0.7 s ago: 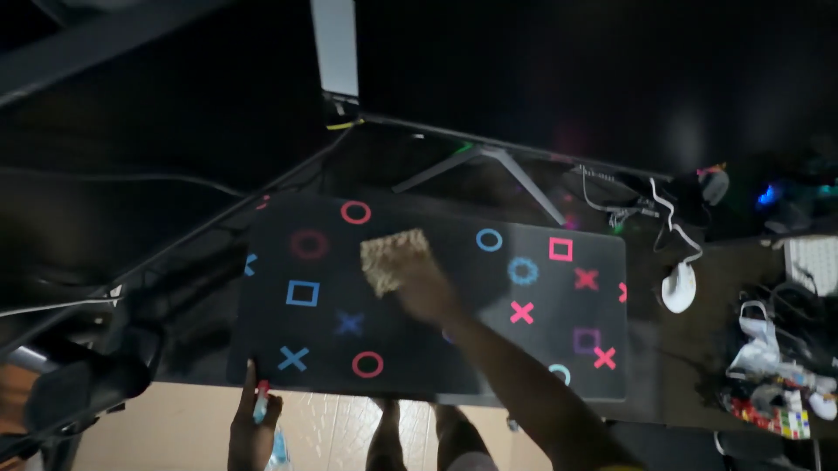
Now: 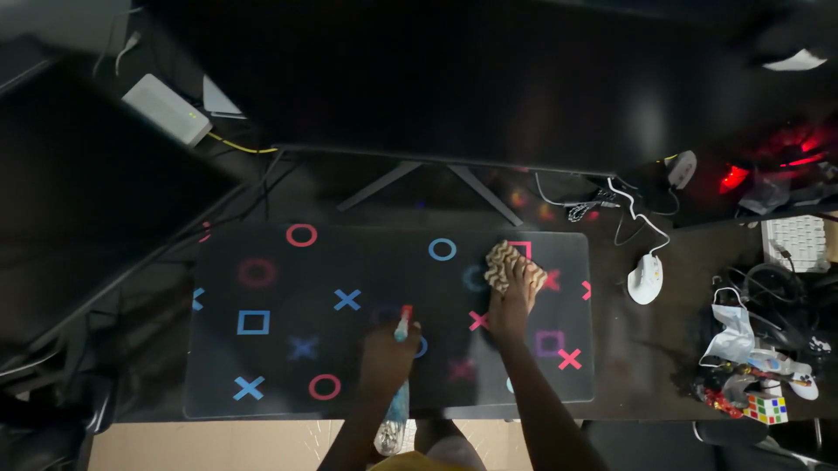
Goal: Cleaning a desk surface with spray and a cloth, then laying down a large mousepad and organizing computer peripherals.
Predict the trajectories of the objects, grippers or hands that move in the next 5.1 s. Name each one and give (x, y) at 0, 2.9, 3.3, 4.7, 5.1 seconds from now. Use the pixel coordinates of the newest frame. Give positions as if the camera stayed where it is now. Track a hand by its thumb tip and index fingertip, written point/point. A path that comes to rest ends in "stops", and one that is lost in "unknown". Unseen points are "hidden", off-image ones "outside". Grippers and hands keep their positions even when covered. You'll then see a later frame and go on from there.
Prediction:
zigzag-patterned cloth: (512, 268) (548, 237) (526, 253) (366, 414) (561, 336)
blue spray bottle with red nozzle: (397, 392) hidden hidden (280, 427) (224, 461)
right hand: (498, 287)/(509, 260) (530, 258)/(541, 230) (512, 278)/(519, 248) (372, 412)/(360, 427) (526, 331)/(554, 320)

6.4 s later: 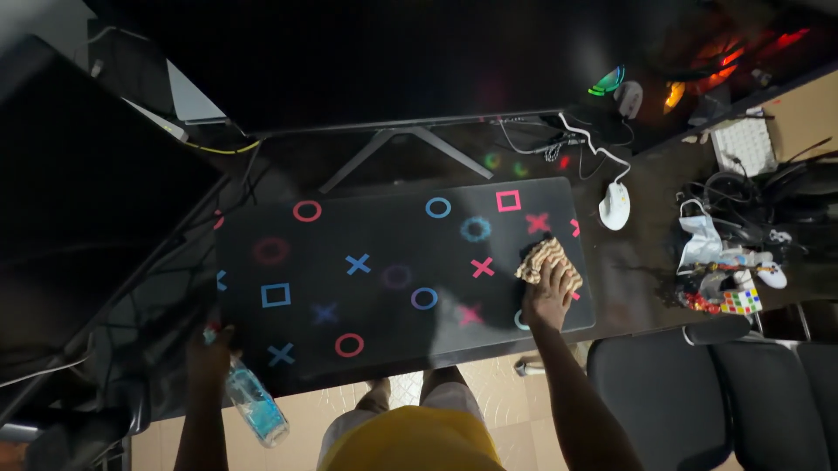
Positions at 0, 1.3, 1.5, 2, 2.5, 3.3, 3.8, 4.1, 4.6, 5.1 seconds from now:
zigzag-patterned cloth: (549, 266) (518, 394) (563, 424) (627, 415) (633, 291) stops
blue spray bottle with red nozzle: (251, 395) (296, 395) (370, 399) (564, 376) (672, 291) (645, 241) (632, 257) stops
red and black ornament stand: (707, 290) (707, 290) (707, 290) (707, 290) (707, 290) (708, 283) (732, 303) (710, 351) (493, 274) (445, 232)
miniature red and yellow sword: (717, 268) (717, 268) (717, 268) (717, 268) (717, 268) (717, 266) (749, 287) (722, 325) (492, 246) (429, 199)
left hand: (233, 329)/(226, 328) (303, 370)/(307, 350) (389, 377)/(396, 354) (594, 376)/(597, 362) (707, 283)/(693, 273) (674, 258)/(640, 212) (606, 329)/(572, 295) (601, 360)/(592, 347) (508, 276)/(483, 247) (443, 221)/(426, 207)
right hand: (535, 285)/(550, 261) (534, 400)/(534, 390) (561, 427)/(558, 417) (608, 426)/(614, 414) (621, 306)/(623, 301) (689, 295)/(718, 287) (701, 313)/(742, 305) (680, 360)/(720, 346) (478, 290)/(510, 275) (532, 291)/(528, 279)

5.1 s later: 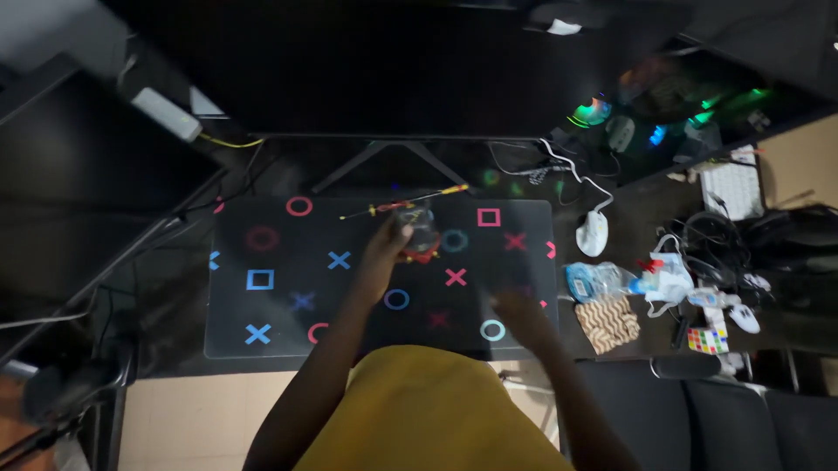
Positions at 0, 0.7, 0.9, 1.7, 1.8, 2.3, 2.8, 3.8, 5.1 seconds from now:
zigzag-patterned cloth: (608, 323) (601, 339) (573, 313) (460, 245) (447, 243) (445, 245) (483, 256) (461, 280) (445, 258)
red and black ornament stand: (418, 234) (470, 256) (464, 254) hidden hidden hidden (450, 250) (459, 232) hidden
miniature red and yellow sword: (406, 203) (473, 225) (470, 225) (469, 214) (462, 207) (462, 210) (456, 214) (464, 212) (489, 225)
left hand: (414, 224)/(405, 210) (452, 238)/(477, 234) (446, 229)/(477, 230) (459, 225)/(471, 233) (456, 226)/(469, 235) (447, 222)/(467, 235) (442, 225)/(458, 240) (448, 215)/(467, 225) (456, 223)/(449, 249)
right hand: (503, 300)/(502, 289) (601, 343)/(610, 333) (569, 323)/(563, 313) (460, 257)/(455, 240) (457, 257)/(446, 247) (445, 266)/(440, 256) (481, 271)/(480, 244) (447, 296)/(438, 282) (457, 288)/(443, 272)

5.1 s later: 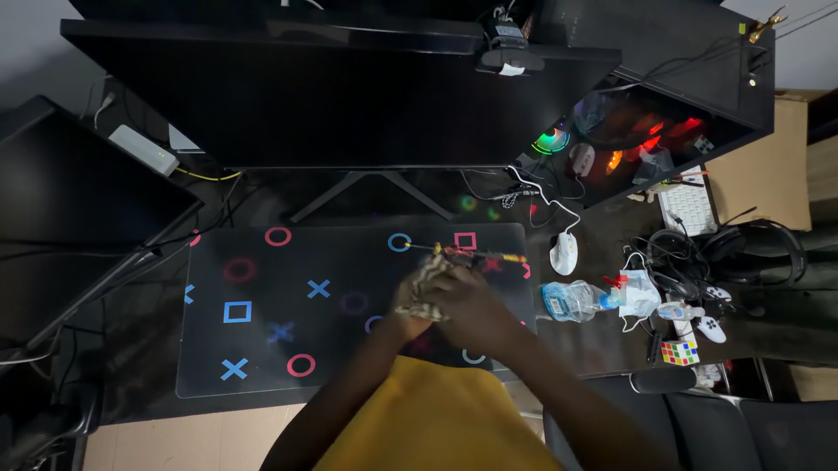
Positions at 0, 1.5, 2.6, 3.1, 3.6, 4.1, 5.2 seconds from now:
zigzag-patterned cloth: (426, 287) (410, 273) (477, 270) (456, 267) (453, 270) (457, 262) (468, 342)
miniature red and yellow sword: (466, 253) (381, 262) (424, 267) (460, 269) (452, 284) (436, 300) (417, 263)
left hand: (434, 252)/(429, 277) (372, 282)/(374, 265) (418, 226)/(416, 226) (426, 289)/(428, 295) (434, 321)/(432, 314) (423, 329)/(424, 322) (430, 300)/(436, 295)
right hand: (437, 316)/(424, 300) (419, 283)/(411, 262) (492, 276)/(484, 272) (468, 265)/(456, 253) (469, 262)/(457, 258) (483, 236)/(468, 235) (427, 288)/(435, 284)

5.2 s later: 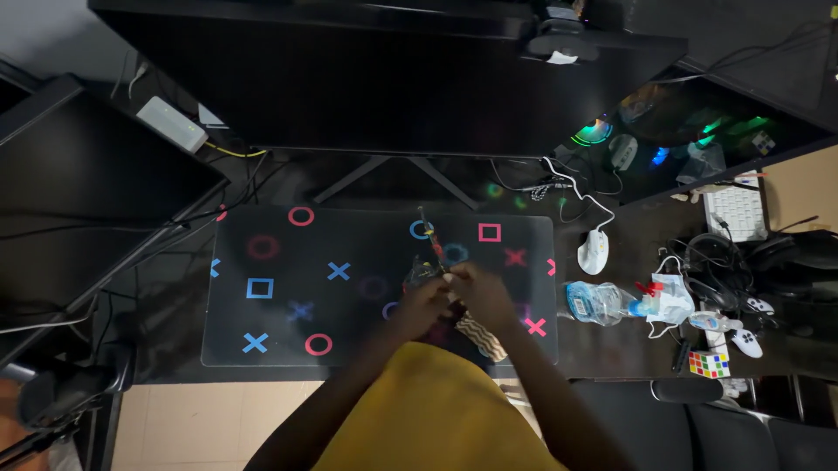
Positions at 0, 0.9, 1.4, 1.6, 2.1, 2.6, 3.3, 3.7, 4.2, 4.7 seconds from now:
miniature red and yellow sword: (435, 247) (424, 257) (424, 257) (427, 261) (430, 261) (433, 261) (414, 255) (419, 254) (419, 255) (425, 259)
left hand: (446, 286)/(452, 281) (390, 240)/(393, 239) (391, 243)/(393, 241) (399, 248)/(402, 246) (404, 250)/(407, 249) (403, 246)/(407, 247) (380, 239)/(383, 238) (387, 238)/(391, 238) (385, 250)/(390, 251) (417, 278)/(412, 265)
right hand: (443, 274)/(452, 270) (450, 269)/(449, 264) (452, 265)/(453, 262) (460, 270)/(461, 266) (461, 275)/(463, 269) (464, 274)/(461, 266) (449, 269)/(439, 259) (453, 273)/(447, 262) (454, 274)/(449, 261) (458, 306)/(447, 307)

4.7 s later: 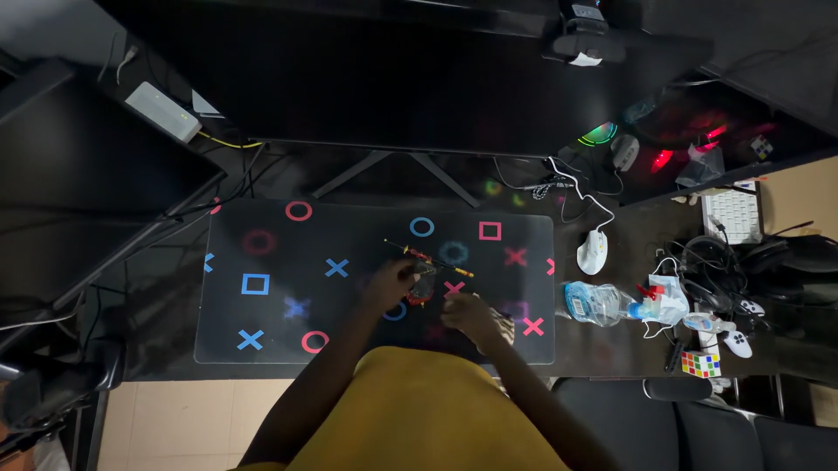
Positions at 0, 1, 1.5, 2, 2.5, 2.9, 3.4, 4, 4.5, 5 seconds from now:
zigzag-patterned cloth: (499, 328) (499, 328) (499, 328) (490, 326) (481, 323) (483, 322) (494, 310) (501, 312) stops
red and black ornament stand: (420, 283) (400, 192) (403, 188) (401, 174) stops
miniature red and yellow sword: (427, 258) (401, 174) hidden hidden hidden hidden hidden hidden hidden hidden
white and black game controller: (742, 327) (742, 327) (742, 327) (742, 327) (742, 327) (742, 327) (729, 325) (782, 362) (551, 327) (398, 288)
left hand: (419, 277)/(414, 264) (395, 191)/(390, 181) (390, 176)/(396, 168) (393, 254)/(396, 243) (450, 324)/(448, 313) (481, 322)/(465, 298) (467, 312)/(464, 299) (432, 326)/(426, 312) (499, 357)/(501, 340) (387, 297)/(381, 283)
right hand: (458, 306)/(446, 307) (405, 208)/(405, 210) (405, 196)/(407, 198) (458, 288)/(458, 271) (507, 352)/(513, 340) (540, 361)/(538, 353) (719, 359)/(741, 348) (758, 382)/(767, 377) (532, 373)/(553, 358) (394, 337)/(414, 315)

